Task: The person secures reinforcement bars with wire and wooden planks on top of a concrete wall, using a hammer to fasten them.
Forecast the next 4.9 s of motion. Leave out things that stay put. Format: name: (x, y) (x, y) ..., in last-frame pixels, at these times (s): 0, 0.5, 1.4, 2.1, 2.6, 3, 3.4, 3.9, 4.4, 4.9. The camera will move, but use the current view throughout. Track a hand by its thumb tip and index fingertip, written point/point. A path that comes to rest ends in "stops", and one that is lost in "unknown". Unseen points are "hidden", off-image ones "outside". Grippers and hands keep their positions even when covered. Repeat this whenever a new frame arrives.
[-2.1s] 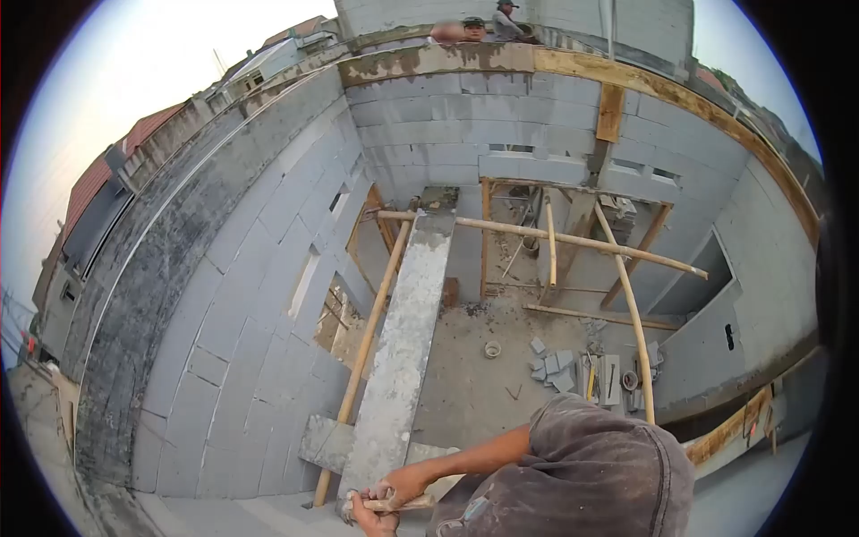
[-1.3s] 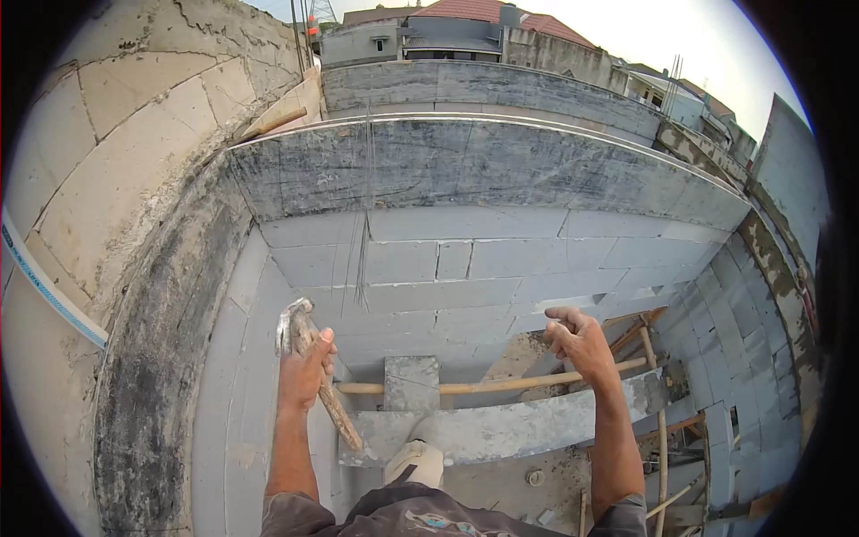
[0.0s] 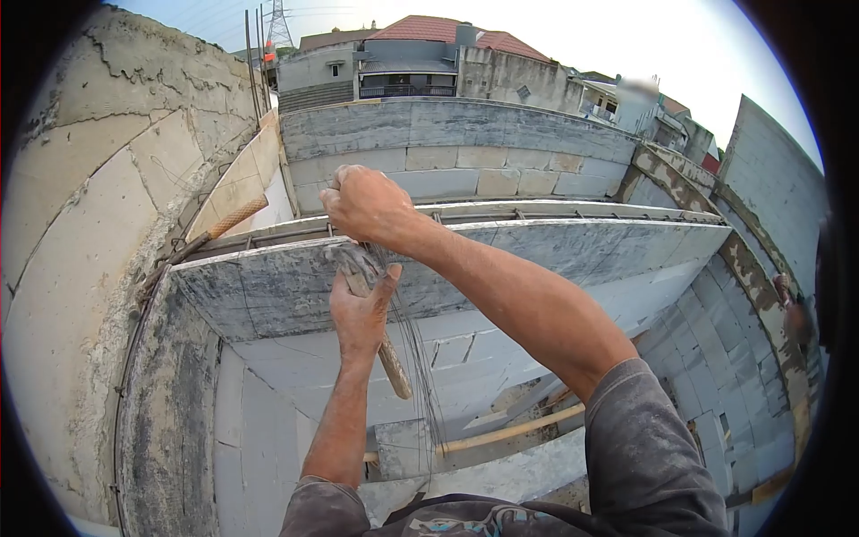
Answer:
claw hammer with wooden handle: (372, 315) (381, 332) (359, 216) (371, 204) (528, 337) outside outside outside outside hidden
thin strand of tie wire: (409, 322) (556, 200) (636, 444) (703, 478) outside outside outside outside outside hidden
left hand: (397, 270)/(364, 253) (417, 306)/(377, 274) (406, 197)/(398, 181) (396, 207)/(384, 208) (565, 306)/(541, 315) outside outside outside outside unknown
right hand: (333, 193)/(347, 195) (590, 46)/(570, 71) (681, 331)/(658, 341) (765, 450)/(758, 450) outside outside outside outside outside unknown

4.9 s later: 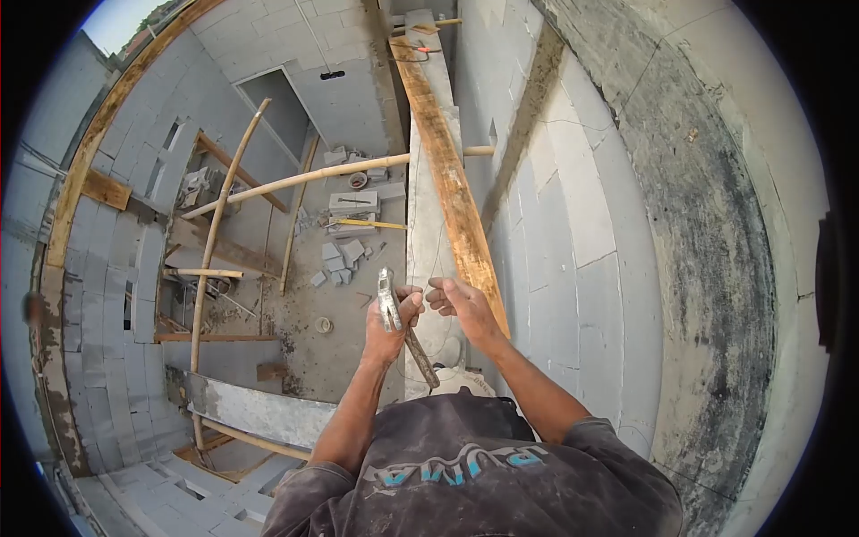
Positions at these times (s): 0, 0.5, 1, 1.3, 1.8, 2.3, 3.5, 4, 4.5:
claw hammer with wooden handle: (405, 332) (446, 291) (416, 191) (404, 119) (410, 50) outside outside outside outside
thin strand of tie wire: (429, 282) (483, 162) (569, 91) (574, 10) hidden hidden hidden hidden hidden
left hand: (420, 294)/(418, 295) (462, 261)/(457, 266) (410, 156)/(408, 164) (404, 90)/(407, 98) unknown
right hand: (448, 286)/(433, 286) (520, 152)/(506, 147) (561, 20)/(554, 19) outside unknown

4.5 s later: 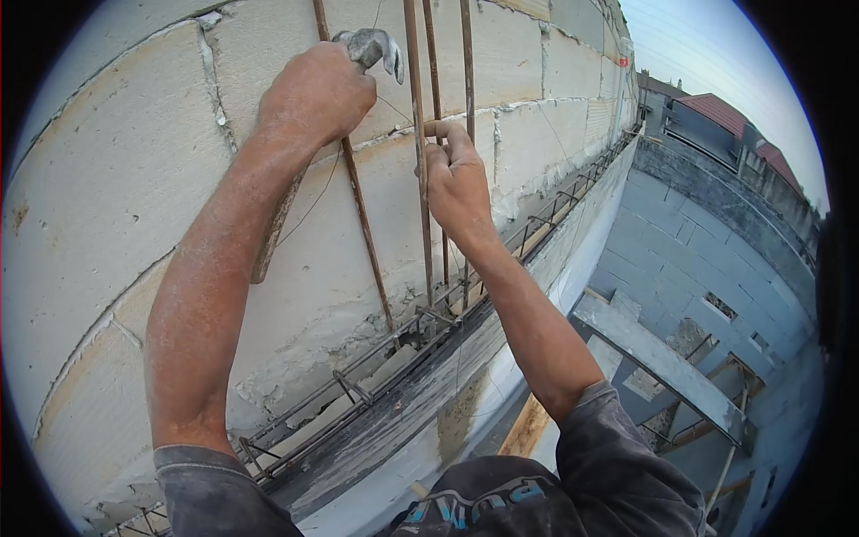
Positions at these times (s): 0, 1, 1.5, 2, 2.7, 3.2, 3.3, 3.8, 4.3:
claw hammer with wooden handle: (311, 148) (348, 172) (338, 198) (331, 214) (330, 219) (337, 223) (337, 221) (361, 222) (369, 224)
thin strand of tie wire: (393, 107) (415, 155) (387, 126) (393, 132) (387, 133) (391, 135) (391, 135) (402, 140) (404, 166)
left hand: (354, 82)/(341, 88) (361, 153)/(347, 153) (371, 162)/(354, 164) (376, 159)/(346, 169) (372, 163)/(349, 168) (380, 176)/(369, 170) (384, 177)/(376, 174) (408, 178)/(402, 166) (411, 183)/(412, 174)
right hand: (436, 149)/(426, 133) (413, 167)/(408, 159) (394, 112)/(400, 118) (405, 122)/(404, 119) (400, 130)/(397, 142) (397, 116)/(397, 132) (401, 114)/(398, 126) (427, 169)/(413, 153) (411, 176)/(395, 166)

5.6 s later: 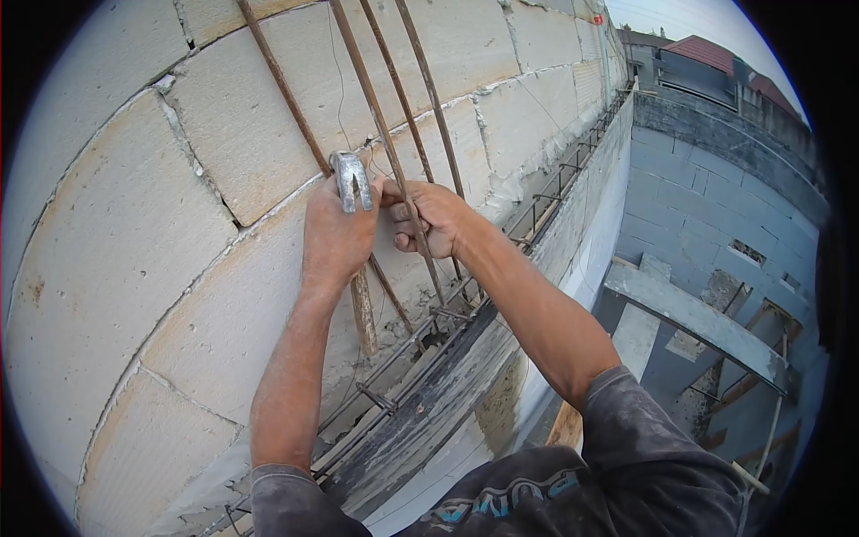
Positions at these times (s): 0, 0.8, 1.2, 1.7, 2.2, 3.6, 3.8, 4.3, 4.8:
claw hammer with wooden handle: (356, 244) (354, 243) (353, 242) (349, 243) (507, 176) (494, 132) (452, 170) (609, 171) (592, 333)
thin strand of tie wire: (376, 164) (377, 158) (377, 162) (402, 181) (387, 206) (408, 201) (416, 212) (447, 274) (447, 274)
left hand: (374, 182)/(358, 161) (374, 183)/(362, 167) (372, 183)/(366, 171) (373, 163)/(359, 148) (449, 197)/(427, 202) (421, 197)/(396, 203) (422, 195)/(397, 200) (414, 210)/(379, 219) (511, 343)/(474, 344)
right hand: (388, 177)/(377, 201) (384, 164)/(380, 158) (396, 166)/(376, 173) (389, 318)/(393, 255) (474, 231)/(466, 221) (469, 163)/(483, 172) (450, 184)/(469, 184) (598, 188)/(592, 198) (568, 367)/(576, 361)

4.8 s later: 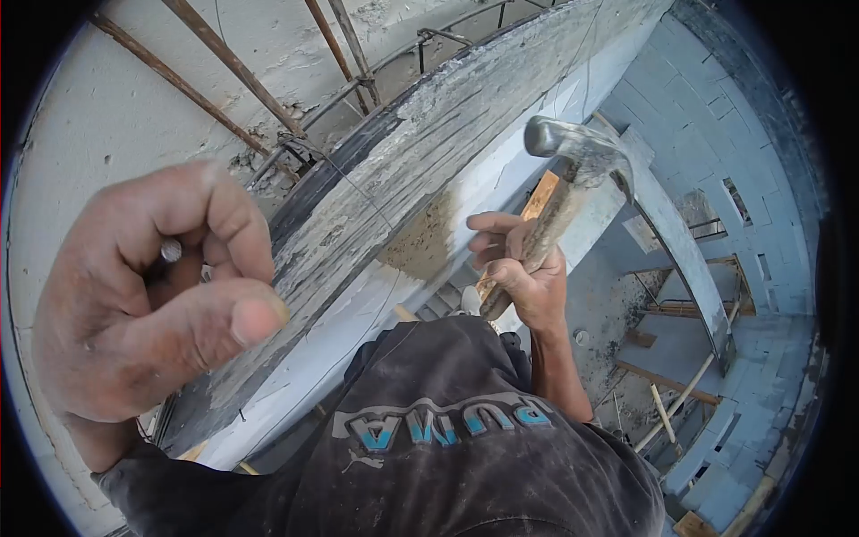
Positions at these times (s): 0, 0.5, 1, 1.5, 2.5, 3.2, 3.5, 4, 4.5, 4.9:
claw hammer with wooden handle: (548, 222) (447, 260) (506, 261) (422, 251) (480, 267) (509, 317) (446, 301) (461, 259) (473, 250) (481, 252)
thin strand of tie wire: (383, 222) (329, 246) (362, 240) (391, 208) hidden hidden hidden (357, 226) (357, 243) (392, 207)
steel nail: (170, 251) (340, 347) hidden hidden hidden hidden hidden hidden hidden hidden
left hand: (265, 318)/(241, 264) (390, 339)/(363, 312) (401, 301)/(403, 285) (387, 299)/(405, 329) (400, 278)/(402, 296) (397, 281)/(396, 300) (385, 273)/(384, 293) (374, 267)/(375, 291) (378, 283)/(378, 304) (383, 274)/(384, 296)
right hand: (491, 266)/(510, 253) (392, 329)/(415, 306) (441, 283)/(451, 267) (381, 283)/(379, 263) (441, 271)/(449, 270) (440, 305)/(456, 312) (411, 302)/(426, 296) (433, 266)/(442, 259) (450, 256)/(456, 254) (455, 254)/(464, 258)

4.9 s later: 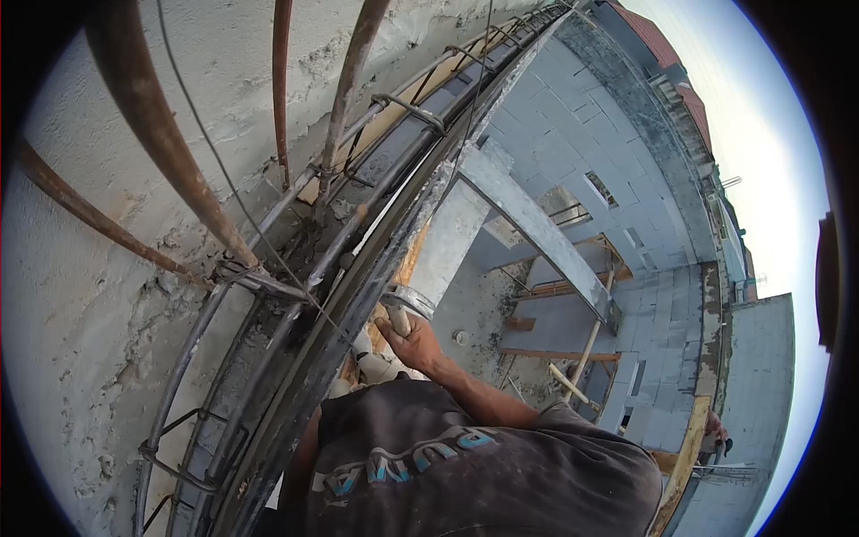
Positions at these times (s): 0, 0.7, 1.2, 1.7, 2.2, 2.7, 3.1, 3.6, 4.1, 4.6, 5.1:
claw hammer with wooden handle: (401, 315) (364, 358) (393, 357) (381, 366) (362, 359) (444, 351) (404, 383) (427, 393) (428, 416) (475, 437) (386, 407)
thin strand of tie wire: (289, 275) (314, 280) (266, 268) (264, 303) (221, 343) (204, 386) (341, 271) (366, 270) (385, 282) stops
steel nail: hidden hidden (353, 366) (343, 387) (355, 393) (341, 403) (333, 380) stops
left hand: (296, 352)/(303, 373) (311, 349)/(317, 357) (310, 359)/(311, 360) (320, 391)/(320, 367) (353, 397)/(344, 395) (342, 406)/(348, 404) (319, 378)/(338, 377) (322, 372)/(341, 371) (319, 374)/(339, 372) (317, 370)/(336, 369) (314, 369)/(334, 367)
right hand: (378, 324)/(383, 323) (344, 383)/(352, 377) (369, 381)/(383, 384) (369, 396)/(365, 385) (370, 393)/(367, 386) (425, 368)/(423, 364) (400, 414)/(397, 402) (399, 427)/(405, 415) (397, 439)/(398, 429) (433, 447)/(422, 441) (370, 430)/(377, 429)

